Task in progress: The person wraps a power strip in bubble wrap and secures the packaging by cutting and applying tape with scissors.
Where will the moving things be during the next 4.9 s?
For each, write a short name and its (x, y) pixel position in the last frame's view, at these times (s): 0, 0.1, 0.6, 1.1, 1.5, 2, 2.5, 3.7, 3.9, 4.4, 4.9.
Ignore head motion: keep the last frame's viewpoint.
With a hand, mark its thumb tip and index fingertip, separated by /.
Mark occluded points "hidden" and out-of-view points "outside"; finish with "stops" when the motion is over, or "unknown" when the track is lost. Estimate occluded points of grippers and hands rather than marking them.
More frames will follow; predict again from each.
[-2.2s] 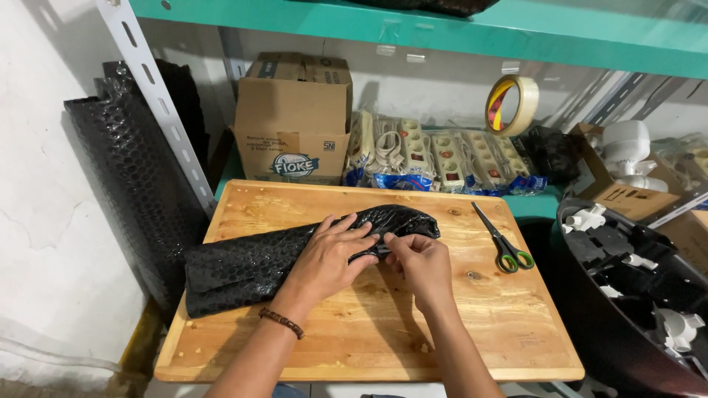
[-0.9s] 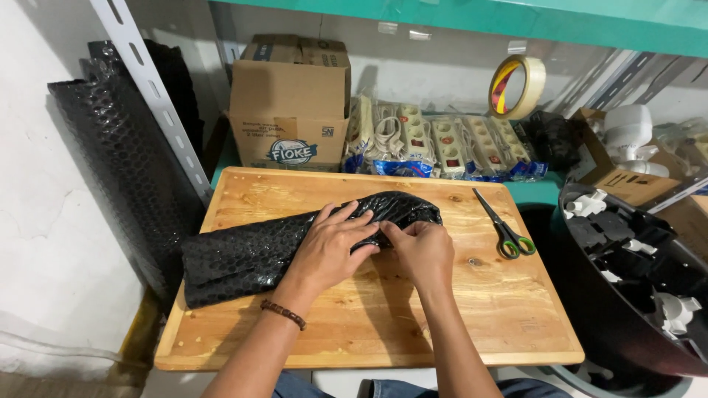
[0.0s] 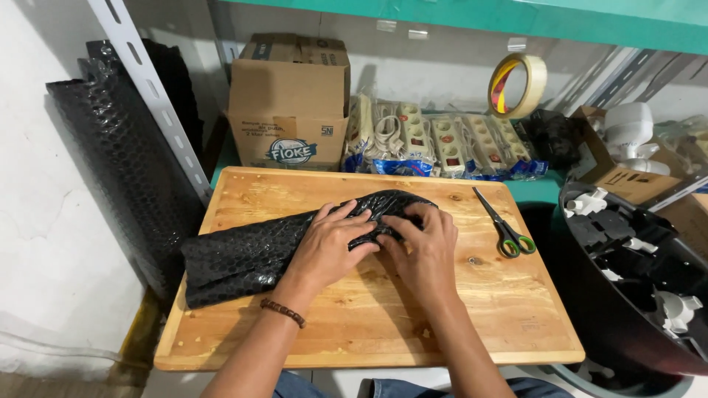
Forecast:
black bubble-wrapped package: (311, 245) (312, 245) (312, 244) (314, 244) (313, 243) (312, 248) (307, 252) (310, 260) stops
left hand: (374, 247)/(377, 225) (375, 247)/(376, 224) (376, 248)/(373, 226) (376, 247)/(374, 225) (377, 247)/(373, 225) (380, 257)/(379, 237) (376, 230)/(372, 206) (381, 243)/(369, 221) (375, 235)/(363, 238) (375, 231)/(371, 226) (368, 227)/(366, 234)
right hand: (383, 236)/(387, 220) (381, 237)/(380, 221) (383, 245)/(374, 221) (383, 238)/(377, 223) (378, 246)/(376, 218) (396, 206)/(415, 175) (389, 236)/(407, 195) (383, 231)/(385, 226) (379, 228)/(380, 225) (377, 226)/(377, 224) (388, 224)/(380, 222)

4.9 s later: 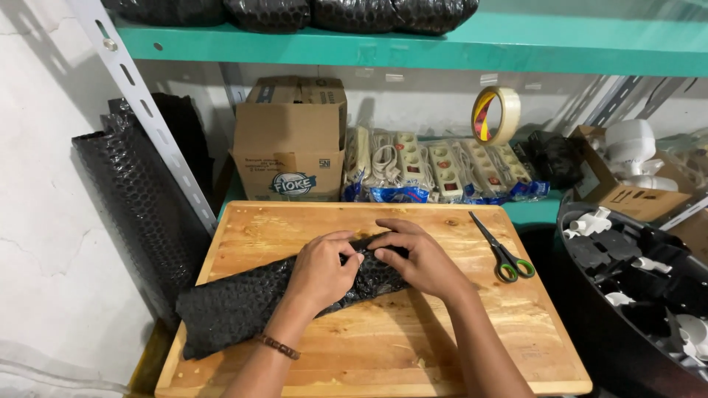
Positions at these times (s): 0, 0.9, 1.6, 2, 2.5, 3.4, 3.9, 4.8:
black bubble-wrapped package: (300, 291) (303, 272) (310, 276) (312, 279) (315, 276) (309, 285) stops
small strip of clear tape: (394, 76) (394, 76) (394, 76) (394, 76) (398, 66) (380, 256) (378, 258) (374, 259)
left hand: (358, 257)/(358, 264) (379, 257)/(357, 233) (369, 257)/(353, 237) (372, 257)/(353, 230) (375, 255)/(353, 231) (373, 263)/(356, 236) stops
right hand: (376, 253)/(369, 252) (383, 249)/(382, 243) (384, 249)/(382, 244) (411, 152)/(401, 162) (398, 59)/(406, 79) (381, 253)/(386, 262) (381, 253)/(387, 266) (380, 254)/(381, 267)

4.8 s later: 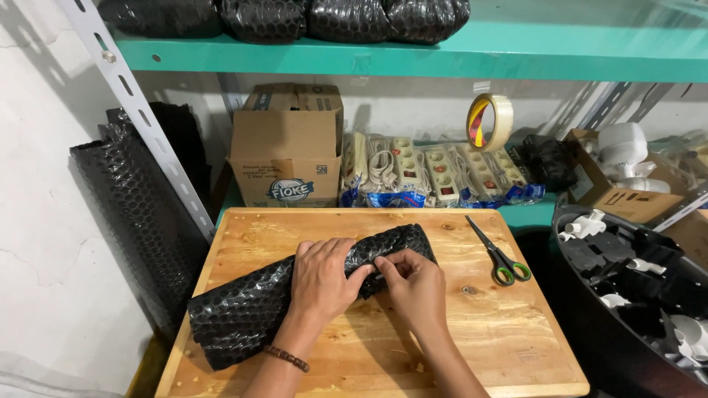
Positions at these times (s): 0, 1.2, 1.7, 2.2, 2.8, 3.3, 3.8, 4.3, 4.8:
black bubble-wrapped package: (311, 292) (309, 293) (308, 292) (307, 290) (304, 292) (301, 285) (324, 289) (352, 279) (359, 269)
left hand: (371, 267)/(353, 242) (366, 269)/(353, 244) (367, 265)/(354, 241) (366, 267)/(356, 235) (370, 261)/(370, 253) (352, 261)/(334, 230) (316, 254)/(308, 281) (328, 262)/(290, 269) (351, 262)/(357, 233)
right hand: (379, 259)/(380, 272) (375, 267)/(372, 254) (369, 275)/(365, 244) (367, 274)/(365, 238) (371, 275)/(369, 237) (377, 274)/(407, 212) (391, 252)/(404, 213) (389, 273)/(385, 227) (395, 281)/(379, 233)

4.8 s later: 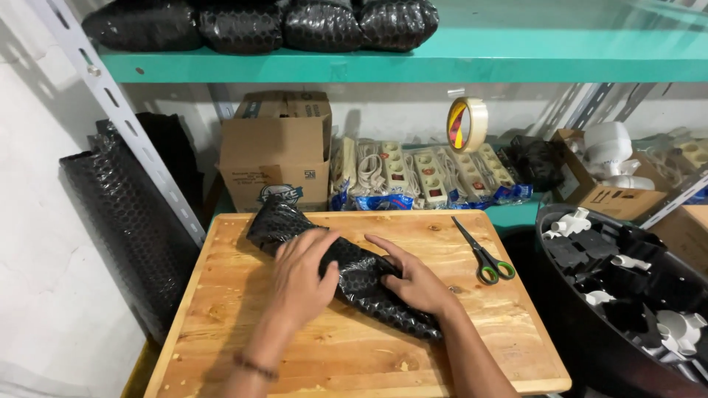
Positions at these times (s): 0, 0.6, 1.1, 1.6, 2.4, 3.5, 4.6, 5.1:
black bubble-wrapped package: (345, 271) (332, 264) (321, 268) (323, 268) (334, 265) stops
left hand: (337, 265)/(342, 236) (346, 258)/(328, 232) (343, 245)/(319, 239) (359, 249)/(340, 235) (356, 236)/(346, 235) (356, 249)/(348, 241) stops
right hand: (380, 282)/(364, 235) (434, 220)/(423, 227) (414, 232)/(430, 226) (390, 245)/(396, 254) (377, 244)/(387, 243) (393, 235)/(396, 241) (394, 233)/(397, 240) (403, 231)/(403, 245)

